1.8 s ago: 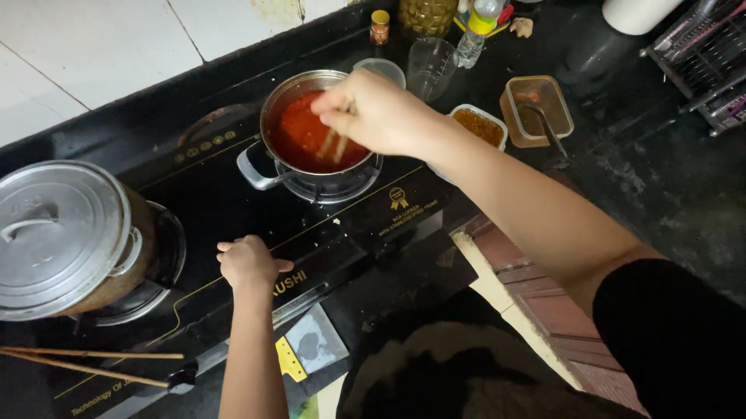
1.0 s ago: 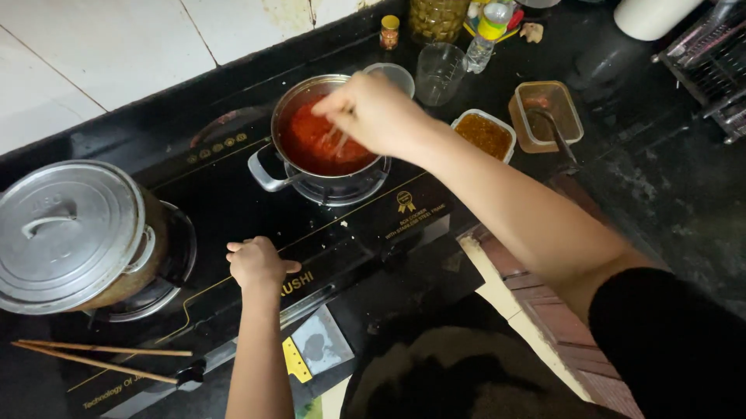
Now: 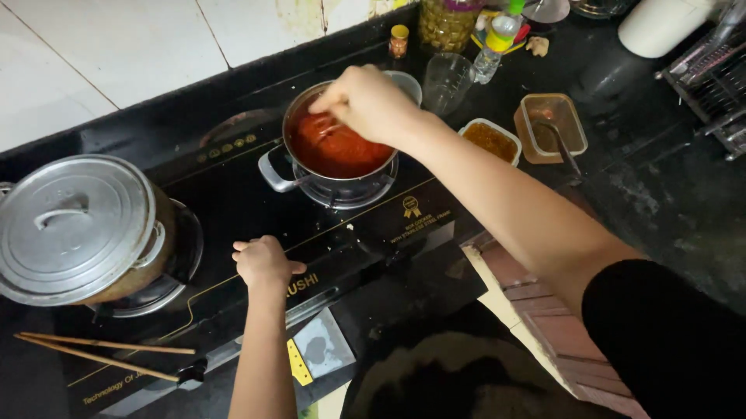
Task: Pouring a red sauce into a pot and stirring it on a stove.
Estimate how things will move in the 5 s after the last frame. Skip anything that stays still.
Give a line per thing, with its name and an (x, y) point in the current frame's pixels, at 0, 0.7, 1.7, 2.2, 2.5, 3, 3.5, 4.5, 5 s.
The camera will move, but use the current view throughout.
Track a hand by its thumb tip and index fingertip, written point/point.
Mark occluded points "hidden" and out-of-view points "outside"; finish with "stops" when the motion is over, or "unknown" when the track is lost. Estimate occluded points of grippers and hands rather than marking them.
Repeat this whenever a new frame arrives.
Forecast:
pair of wooden chopsticks: (330, 125) (341, 142) (376, 138) (362, 128) (373, 155) (351, 158) (330, 152) (388, 140) (331, 93)
right hand: (332, 111)/(314, 110) (338, 132)/(319, 138) (356, 122)/(343, 129) (363, 109)/(346, 117) (358, 135)/(340, 140) (338, 141)/(321, 151) (315, 131)/(298, 137) (387, 118)/(373, 111) (339, 72)/(326, 63)

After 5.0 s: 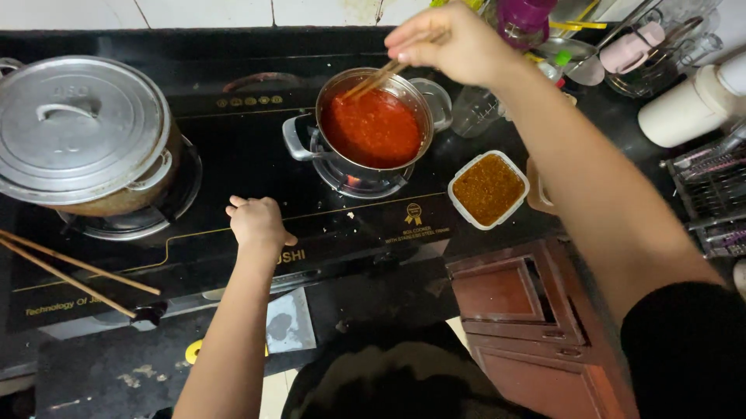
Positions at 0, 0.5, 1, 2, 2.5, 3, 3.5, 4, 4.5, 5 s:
pair of wooden chopsticks: (385, 73) (410, 88) (419, 99) (410, 96) (414, 102) (388, 103) (357, 99) (357, 82) (372, 84) (406, 101)
right hand: (400, 56)/(389, 42) (413, 53)/(400, 49) (433, 59)/(417, 64) (423, 61)/(408, 67) (423, 65)/(408, 72) (387, 74)/(368, 75) (360, 72)/(339, 71) (354, 54)/(336, 56) (373, 49)/(362, 38) (411, 52)/(395, 50)

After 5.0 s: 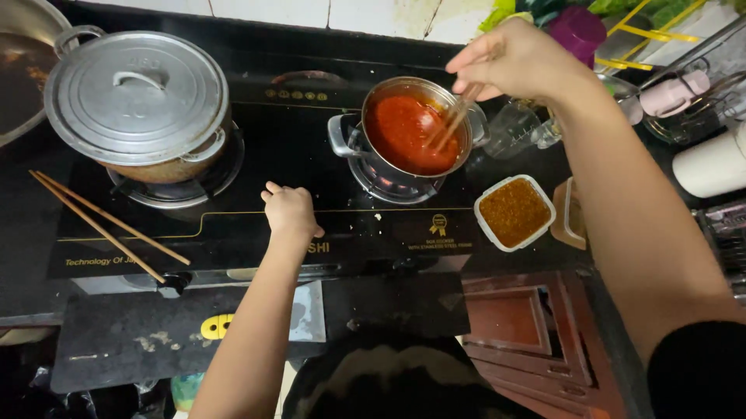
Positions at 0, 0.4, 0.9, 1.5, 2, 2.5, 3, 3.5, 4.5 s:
pair of wooden chopsticks: (455, 116) (441, 116) (444, 77) (458, 98) (473, 106) (476, 119) (464, 113) (442, 119) (424, 145)
right hand: (467, 71)/(452, 67) (442, 72)/(429, 67) (447, 51)/(437, 40) (474, 60)/(458, 54) (497, 69)/(479, 69) (486, 83)/(470, 86) (481, 80)/(459, 85) (454, 82)/(439, 86) (415, 126)/(401, 125)

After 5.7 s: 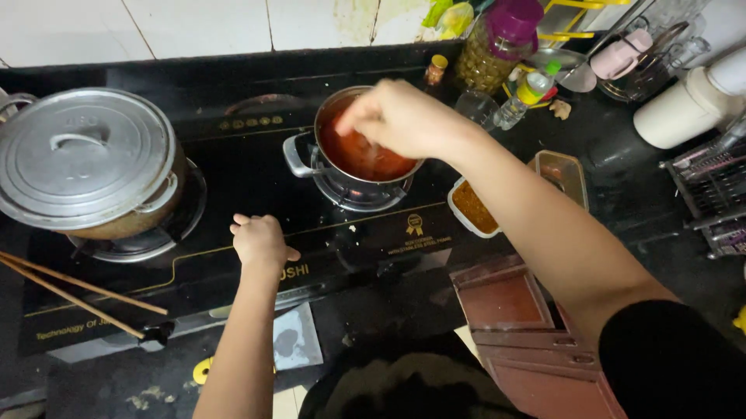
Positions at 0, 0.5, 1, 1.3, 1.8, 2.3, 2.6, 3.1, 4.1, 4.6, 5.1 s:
pair of wooden chopsticks: (368, 147) (391, 155) (393, 147) (385, 166) (388, 158) (391, 150) (394, 160) (394, 131) (380, 143) (377, 131) (357, 149)
right hand: (356, 128)/(341, 129) (373, 128)/(354, 136) (380, 120)/(360, 127) (373, 146)/(352, 158) (378, 134)/(357, 151) (381, 122)/(359, 137) (384, 133)/(365, 147) (395, 112)/(383, 126) (389, 124)/(372, 131) (384, 115)/(369, 122) (361, 130)/(339, 137)

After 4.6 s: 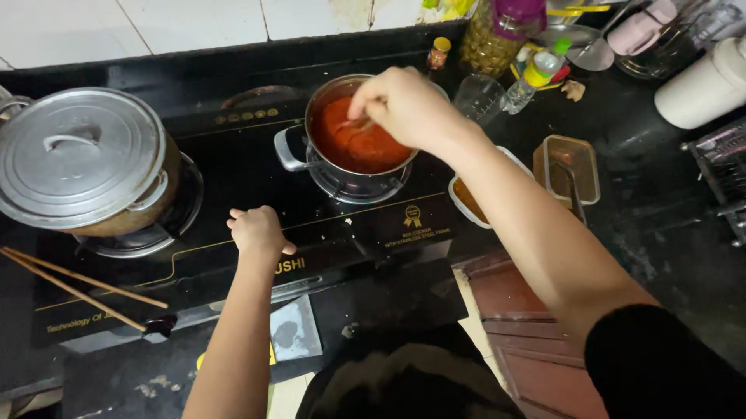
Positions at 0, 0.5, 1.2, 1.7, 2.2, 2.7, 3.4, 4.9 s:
pair of wooden chopsticks: (361, 123) (341, 143) (348, 127) (405, 147) (389, 185) (396, 192) (479, 209) (491, 206)
left hand: (287, 253)/(260, 222) (289, 254)/(262, 221) (289, 255)/(261, 223) (289, 255)/(258, 223) (293, 254)/(256, 224) (297, 249)/(255, 215) (295, 341)/(269, 322) outside
right hand: (367, 106)/(354, 114) (345, 123)/(323, 131) (359, 114)/(338, 118) (446, 151)/(432, 142) (405, 233)/(396, 230) (408, 239)/(399, 234) (469, 255)/(463, 247) (496, 240)/(493, 223)

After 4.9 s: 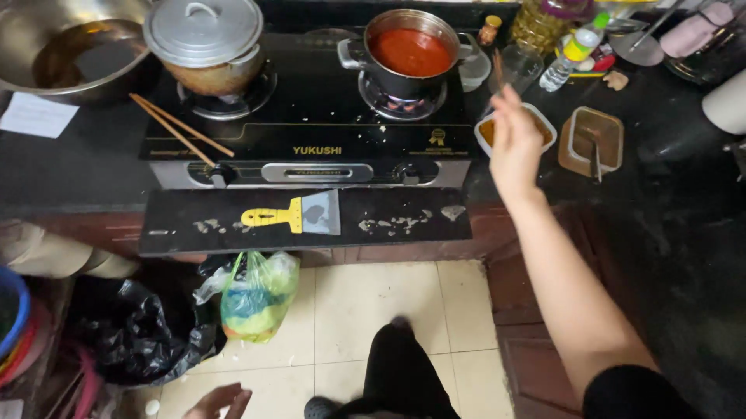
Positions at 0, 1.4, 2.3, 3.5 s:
pair of wooden chopsticks: (499, 79) (409, 9) outside (423, 18)
left hand: (250, 390)/(241, 384) (306, 158)/(280, 136) stops
right hand: (499, 113)/(498, 97) outside/(409, 5) outside (428, 2)/(415, 4)

